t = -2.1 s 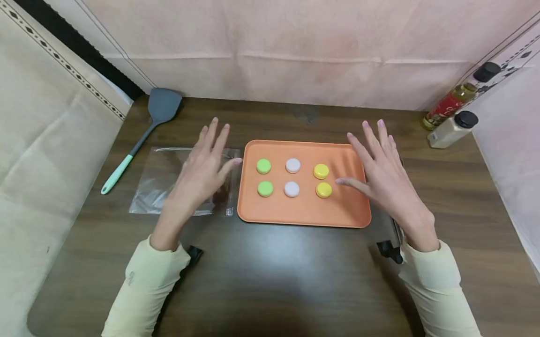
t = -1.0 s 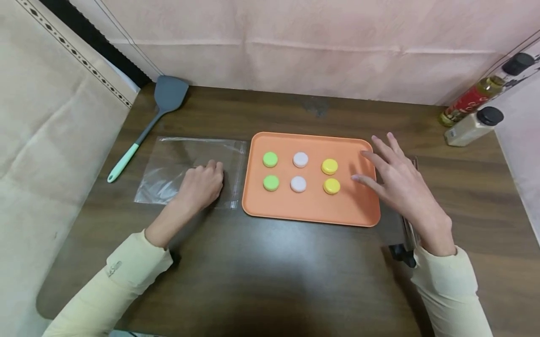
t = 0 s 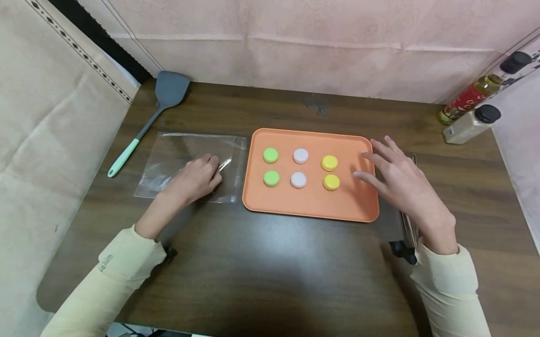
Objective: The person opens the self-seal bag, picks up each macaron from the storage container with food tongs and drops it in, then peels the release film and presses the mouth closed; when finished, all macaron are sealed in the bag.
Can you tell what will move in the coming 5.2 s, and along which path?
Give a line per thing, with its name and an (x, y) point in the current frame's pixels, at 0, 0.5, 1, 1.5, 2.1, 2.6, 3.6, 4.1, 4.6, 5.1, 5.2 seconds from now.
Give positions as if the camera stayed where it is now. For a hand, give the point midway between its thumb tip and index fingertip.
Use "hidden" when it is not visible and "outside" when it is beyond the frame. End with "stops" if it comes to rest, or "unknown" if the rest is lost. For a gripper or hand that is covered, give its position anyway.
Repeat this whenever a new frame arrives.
metal food tongs: (405, 212) (405, 212) (405, 212) (410, 207) (406, 177) (383, 186) (368, 186) (368, 180) (296, 180) (262, 175) (259, 174)
yellow macaron: (329, 163) (329, 163) (329, 163) (329, 163) (329, 163) (329, 163) (330, 163) (323, 154) (251, 166) (225, 165) (222, 164)
right hand: (356, 168) (356, 170) (401, 189) (412, 197) (413, 187) (386, 194) (369, 191) (367, 184) (300, 186) (267, 182) (266, 180)

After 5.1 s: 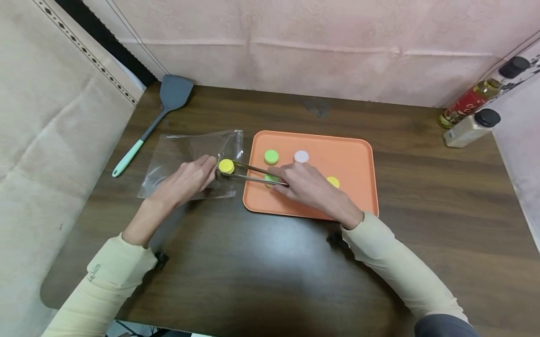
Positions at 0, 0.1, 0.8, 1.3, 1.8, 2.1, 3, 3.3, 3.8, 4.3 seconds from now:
clear plastic self-seal bag: (192, 163) (193, 162) (199, 167) (203, 168) stops
metal food tongs: (261, 175) (258, 174) (239, 168) (228, 167) (220, 163) (219, 163) (231, 167) (277, 177) (367, 191) (378, 199)
yellow macaron: (226, 167) (223, 165) (203, 156) (192, 155) (181, 150) (180, 151) hidden hidden hidden hidden
left hand: (211, 169) (211, 169) (213, 170) (215, 173) (215, 174) (214, 176) (203, 156) (205, 152) (206, 156) (200, 153)
right hand: (268, 183) (266, 182) (243, 172) (233, 169) (225, 171) (220, 169) (242, 170) (294, 188) (376, 200) (388, 209)

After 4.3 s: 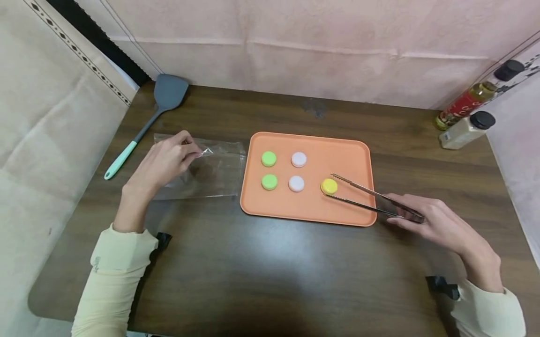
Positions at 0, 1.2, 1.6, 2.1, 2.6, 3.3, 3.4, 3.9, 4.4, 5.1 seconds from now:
metal food tongs: (375, 201) (369, 196) (346, 188) (312, 178) (270, 171) (231, 174) (224, 174) (209, 171) (201, 174) (244, 177)
yellow macaron: (329, 186) (323, 184) (300, 177) (269, 169) (230, 165) (192, 173) (187, 173) (174, 172) hidden hidden
right hand: (386, 211) (379, 204) (357, 196) (327, 191) (283, 182) (243, 179) (239, 180) (217, 176) (208, 177) (247, 182)

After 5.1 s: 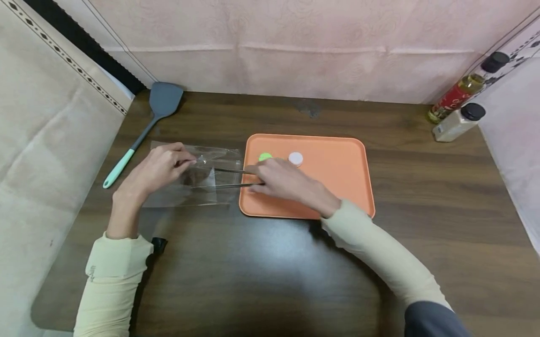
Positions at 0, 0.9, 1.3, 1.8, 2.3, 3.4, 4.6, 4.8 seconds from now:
metal food tongs: (242, 179) (339, 153) (337, 157) (335, 161) (335, 161) (286, 169) (232, 170) (225, 169)
pale lavender macaron: (295, 158) (295, 158) (295, 158) (295, 158) (295, 157) (246, 167) (195, 168) (191, 167)
right hand: (245, 184) (352, 161) (349, 164) (346, 167) (344, 168) (297, 176) (246, 180) (236, 177)

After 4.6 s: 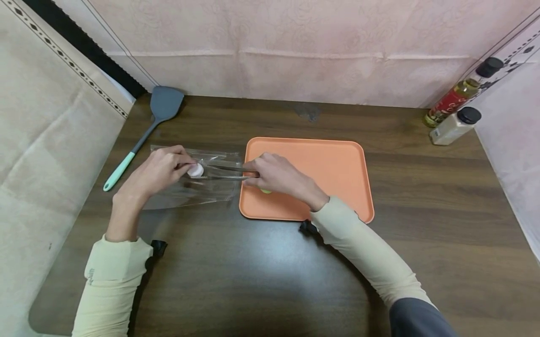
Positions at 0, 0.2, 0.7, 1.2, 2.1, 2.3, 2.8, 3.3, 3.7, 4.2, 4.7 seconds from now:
metal food tongs: (232, 172) (225, 171) (218, 169) (229, 172) (334, 175) (339, 180) (336, 185) (331, 185) (327, 186) (313, 184) (291, 177)
pale lavender macaron: (294, 185) (294, 185) (294, 185) (294, 185) (294, 185) (294, 185) (294, 185) (291, 188) (285, 190) (272, 187) (250, 181)
right hand: (246, 182) (236, 179) (229, 173) (237, 177) (346, 180) (353, 182) (344, 188) (341, 189) (337, 190) (325, 188) (303, 182)

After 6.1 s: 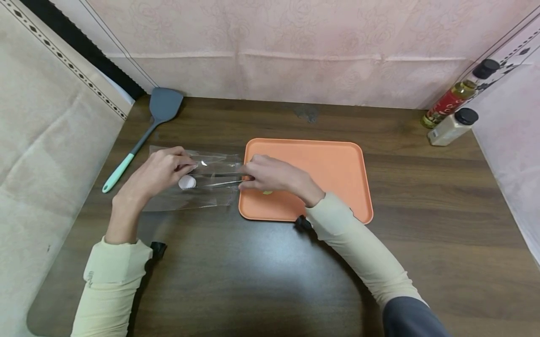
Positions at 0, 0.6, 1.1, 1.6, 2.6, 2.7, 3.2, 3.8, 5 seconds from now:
metal food tongs: (224, 179) (216, 178) (226, 178) (298, 161) (300, 166) (300, 167) (296, 167) (274, 174) (242, 164)
green macaron: (265, 163) (265, 163) (265, 163) (265, 163) (265, 164) (265, 165) (258, 166) (236, 173) (208, 161)
right hand: (241, 187) (230, 188) (246, 185) (311, 167) (311, 171) (311, 171) (308, 172) (287, 181) (257, 175)

